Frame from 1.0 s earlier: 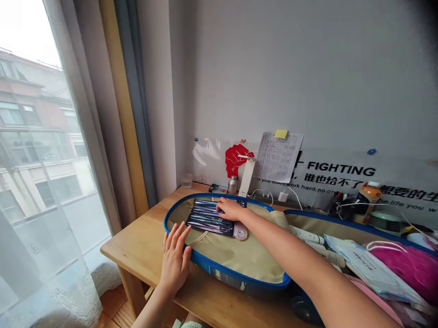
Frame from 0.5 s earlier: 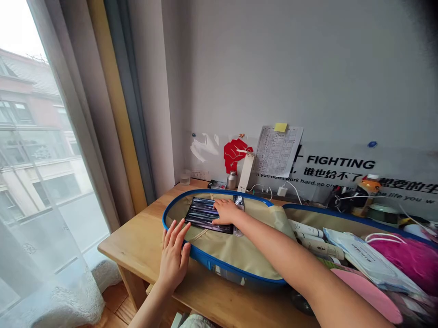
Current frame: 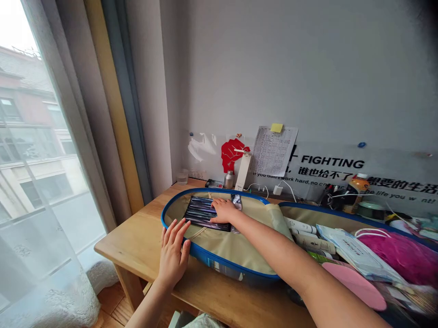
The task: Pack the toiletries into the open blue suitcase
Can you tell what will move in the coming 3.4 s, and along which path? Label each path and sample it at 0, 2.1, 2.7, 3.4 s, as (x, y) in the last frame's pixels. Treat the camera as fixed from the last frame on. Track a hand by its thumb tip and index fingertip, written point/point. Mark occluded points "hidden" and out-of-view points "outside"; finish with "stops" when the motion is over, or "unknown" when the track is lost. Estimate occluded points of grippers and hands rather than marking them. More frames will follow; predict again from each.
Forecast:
pack of dark toothbrushes: (211, 213) (208, 224) stops
flat white and pale blue packet: (356, 253) (345, 230) (206, 225) (193, 233)
left hand: (186, 239)/(189, 223) (185, 237)/(188, 224) (184, 237)/(177, 217) (185, 238)/(184, 219)
right hand: (210, 222)/(210, 207) (343, 222)/(344, 219) (217, 233)/(210, 219) (199, 242)/(189, 230)

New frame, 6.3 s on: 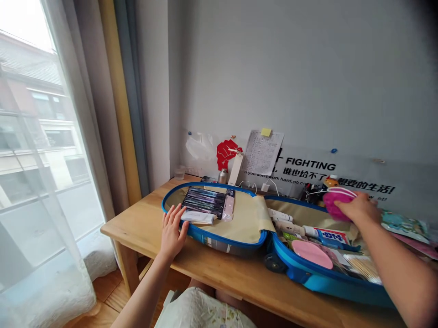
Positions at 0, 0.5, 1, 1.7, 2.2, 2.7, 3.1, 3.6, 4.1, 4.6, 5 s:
pink mesh bath pouf: (339, 202) (214, 189) (180, 197) stops
red, white and blue toothpaste tube: (327, 236) (327, 236) (327, 236) (327, 236) (327, 236) (313, 231) (310, 230) (307, 201) (214, 205) (203, 214) (201, 214)
right hand: (329, 191)/(352, 191) (212, 185)/(217, 180) (180, 192)/(184, 186) (189, 192)/(183, 186) (287, 186)/(278, 187) (304, 225)/(310, 228) (313, 234)/(311, 230) (298, 195)/(296, 190) (205, 206)/(205, 202) (196, 217)/(198, 211) (195, 215)/(195, 206)

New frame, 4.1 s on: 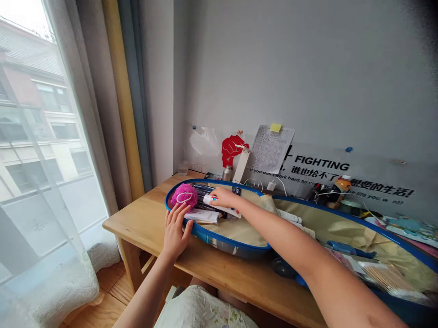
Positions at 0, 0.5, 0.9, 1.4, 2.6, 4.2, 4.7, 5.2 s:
pack of dark toothbrushes: (207, 191) (207, 191) (207, 191) (212, 193) (215, 198) stops
red, white and blue toothpaste tube: (221, 204) (208, 213) (206, 212) (214, 214) stops
small blue bottle: (344, 249) (344, 249) (344, 249) (344, 249) (344, 249) (340, 247) (334, 239) (330, 218)
left hand: (190, 219)/(190, 206) (190, 219)/(191, 206) (190, 219)/(191, 207) (189, 219)/(191, 207) (189, 220)/(193, 213) stops
right hand: (210, 204)/(210, 200) (200, 215)/(202, 209) (199, 213)/(199, 204) (210, 196)/(211, 189) (298, 192)/(289, 191) (360, 253)/(351, 248) (333, 226)/(336, 226) unknown

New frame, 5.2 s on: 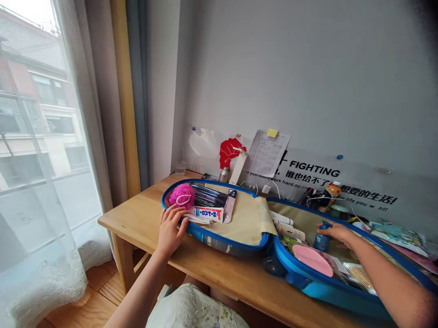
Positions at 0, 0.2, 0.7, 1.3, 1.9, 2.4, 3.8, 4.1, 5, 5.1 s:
small blue bottle: (319, 221) (318, 213) (221, 205) (202, 215) stops
cream cosmetic tube: (292, 232) (292, 232) (292, 232) (292, 232) (292, 232) (292, 232) (275, 195) (221, 198) (205, 204) (204, 204)

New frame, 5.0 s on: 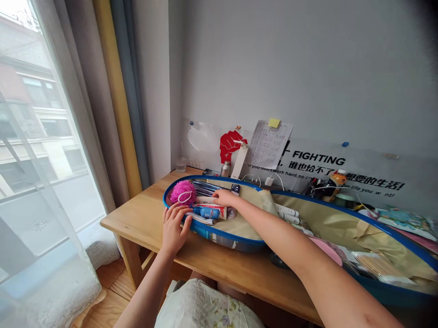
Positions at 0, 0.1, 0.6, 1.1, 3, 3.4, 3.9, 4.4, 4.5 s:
white cosmetic tube: (287, 211) (287, 211) (287, 211) hidden (286, 183) (212, 189) (206, 196) stops
right hand: (210, 201)/(212, 198) (210, 200)/(212, 199) (211, 200)/(211, 200) (230, 187)/(227, 188) (287, 191)/(283, 188) (217, 193)/(215, 189) (206, 196)/(208, 194) (255, 184)/(260, 188) (272, 198)/(275, 201)

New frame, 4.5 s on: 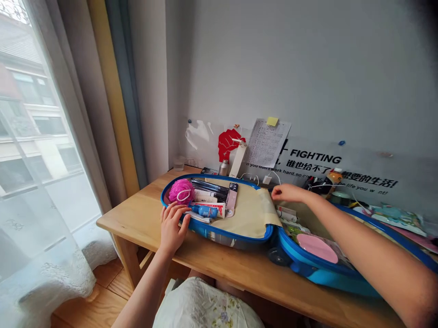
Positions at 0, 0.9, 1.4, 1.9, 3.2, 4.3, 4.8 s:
small white bottle: (287, 211) (245, 181) (205, 185) (203, 182) (201, 188) stops
right hand: (270, 196)/(272, 199) (244, 183)/(242, 182) (203, 188)/(206, 189) (199, 184)/(205, 189) (200, 187)/(202, 187) (293, 209)/(287, 207) (294, 216)/(293, 214)

